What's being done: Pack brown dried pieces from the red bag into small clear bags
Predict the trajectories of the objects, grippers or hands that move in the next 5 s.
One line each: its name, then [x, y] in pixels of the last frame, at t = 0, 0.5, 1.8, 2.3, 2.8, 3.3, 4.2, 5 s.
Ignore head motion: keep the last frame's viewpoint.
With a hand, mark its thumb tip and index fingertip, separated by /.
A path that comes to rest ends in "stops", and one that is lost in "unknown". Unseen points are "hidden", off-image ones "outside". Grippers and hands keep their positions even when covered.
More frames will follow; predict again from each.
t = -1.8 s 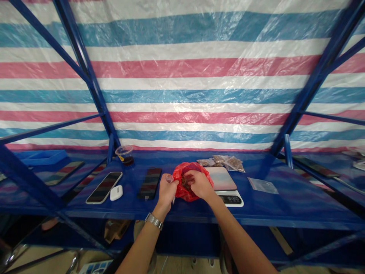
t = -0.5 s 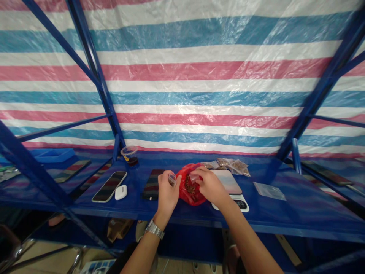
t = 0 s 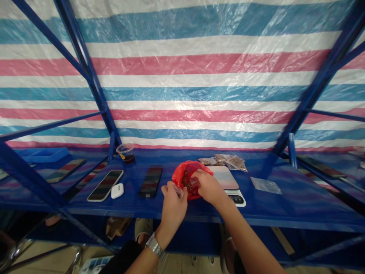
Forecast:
red plastic bag: [190, 178] [191, 174] [189, 173] [189, 173] [189, 173] [189, 173] [189, 173] [181, 176]
small clear scoop cup: [194, 183] [190, 182] [187, 174] [181, 178] [181, 179] [182, 177] [192, 172] [192, 175]
small clear zip bag: [178, 190] [175, 181] [174, 180] [179, 182] [178, 182] [179, 181] hidden [166, 187]
left hand: [184, 189]/[179, 190] [181, 185]/[178, 180] [181, 178]/[179, 178] [183, 182]/[183, 177] [181, 181]/[183, 176] [182, 182]/[181, 172] unknown
right hand: [203, 187]/[191, 180] [196, 188]/[189, 180] [191, 178]/[183, 171] [189, 180]/[174, 174] [188, 180]/[175, 174] [188, 181]/[178, 176] [199, 177]/[187, 167] [198, 175]/[190, 170]

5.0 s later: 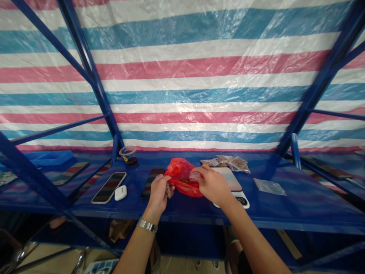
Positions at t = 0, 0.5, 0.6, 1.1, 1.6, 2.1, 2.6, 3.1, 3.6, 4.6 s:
red plastic bag: [184, 177] [191, 183] [191, 183] [192, 181] [192, 181] [192, 181] [192, 188] stops
small clear scoop cup: [194, 177] [193, 180] [193, 180] [192, 184] [191, 187] [194, 184] [188, 177] [181, 181] [184, 178] [189, 179]
small clear zip bag: [169, 189] [175, 190] [175, 190] [177, 191] [180, 195] [176, 192] [175, 183] [180, 185] [179, 182] [169, 176]
left hand: [172, 177]/[168, 178] [181, 182]/[176, 180] [181, 182]/[176, 180] [180, 179]/[175, 180] [183, 182]/[178, 186] [179, 179]/[174, 180] [183, 180]/[180, 184] [185, 183]/[184, 181] [186, 182]/[181, 177] [176, 174]/[167, 169]
right hand: [201, 176]/[193, 172] [202, 187]/[191, 177] [201, 186]/[190, 177] [199, 189]/[189, 182] [199, 191]/[188, 187] [196, 189]/[187, 182] [192, 182]/[187, 174] [190, 183]/[176, 177] [190, 180]/[181, 174] [193, 179]/[186, 172]

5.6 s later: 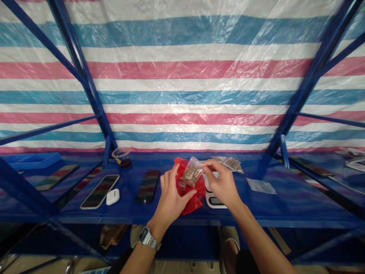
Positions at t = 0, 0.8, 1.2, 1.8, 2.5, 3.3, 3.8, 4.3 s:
small clear zip bag: [192, 173] [216, 181] [216, 181] [216, 181] [217, 180] [194, 185] [191, 187] [191, 175]
left hand: [190, 188]/[179, 165] [191, 186]/[194, 179] [198, 205]/[205, 201] [198, 196]/[200, 191] [224, 228]/[229, 233] [195, 180]/[200, 185] [188, 182]/[198, 190] [190, 180]/[188, 170]
right hand: [205, 169]/[202, 169] [232, 169]/[227, 168] [233, 169]/[228, 168] [228, 170]/[225, 169] [225, 171]/[223, 172] [193, 171]/[192, 167] [189, 173]/[188, 170] [198, 170]/[197, 164]

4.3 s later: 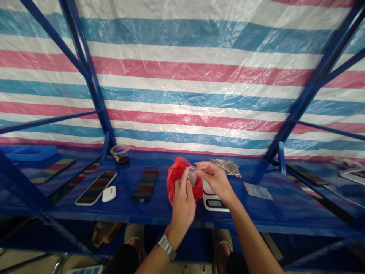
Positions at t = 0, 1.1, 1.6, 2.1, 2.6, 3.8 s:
small clear zip bag: [191, 177] [216, 181] [216, 181] [216, 182] [203, 175] [189, 187]
left hand: [189, 181]/[187, 171] [193, 196]/[199, 186] [213, 211]/[222, 213] [210, 209]/[219, 213] [193, 186]/[189, 178] [188, 184]/[195, 187]
right hand: [198, 171]/[197, 166] [233, 172]/[229, 171] [231, 172]/[228, 171] [222, 175]/[221, 174] [207, 168]/[205, 163] [190, 176]/[184, 173]

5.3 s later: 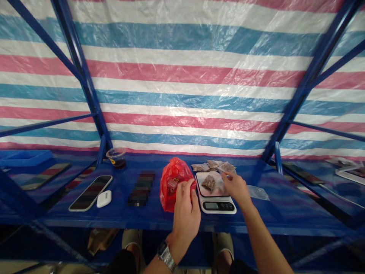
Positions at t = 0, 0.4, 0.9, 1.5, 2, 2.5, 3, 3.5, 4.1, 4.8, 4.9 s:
small clear zip bag: [210, 183] [210, 183] [210, 183] [195, 190] [190, 187] [191, 187] [202, 163] [200, 166] stops
small clear zip bag: [258, 193] [258, 193] [258, 193] [258, 193] [258, 193] [258, 193] [258, 193] [258, 193] [249, 186] [215, 190] [212, 190]
left hand: [193, 190]/[195, 180] [193, 194]/[199, 186] [191, 195]/[198, 188] [192, 180]/[193, 179] [186, 179]/[190, 179] [187, 180]/[188, 183] [174, 177]/[181, 177] [170, 180]/[176, 184] [194, 192]/[198, 196] [209, 200]/[206, 181] [207, 200]/[203, 182]
right hand: [223, 174]/[222, 175] [227, 172]/[224, 173] [224, 174]/[222, 177] [198, 177]/[198, 181] [188, 177]/[187, 180] [188, 179]/[188, 183] [207, 159]/[208, 161] [238, 176]/[237, 174] [247, 186]/[246, 185] [207, 189]/[207, 182] [205, 189]/[204, 181]

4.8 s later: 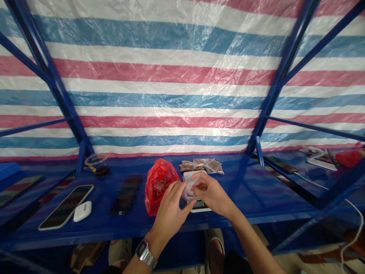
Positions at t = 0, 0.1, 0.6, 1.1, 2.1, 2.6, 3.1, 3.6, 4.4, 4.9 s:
small clear scoop cup: [157, 188] [157, 188] [158, 187] [171, 186] [171, 189] [167, 191] [167, 192] [171, 188] [166, 185] [158, 188]
small clear zip bag: [190, 191] [187, 192] [133, 191] [134, 214] [144, 193] [142, 191] [144, 196] [142, 192] [154, 191] [147, 194]
left hand: [193, 200]/[189, 182] [191, 200]/[187, 182] [143, 179]/[146, 177] [158, 197]/[159, 200] [159, 189]/[161, 190] [157, 187]/[157, 187] [159, 193]/[159, 194] [159, 185]/[160, 186] [165, 194]/[164, 179] [165, 191]/[164, 182]
right hand: [190, 190]/[190, 182] [187, 190]/[188, 182] [164, 183]/[162, 183] [172, 188]/[167, 185] [181, 194]/[171, 187] [173, 195]/[165, 188] [176, 196]/[164, 195] [175, 195]/[165, 187] [168, 190]/[160, 183] [167, 190]/[150, 181]

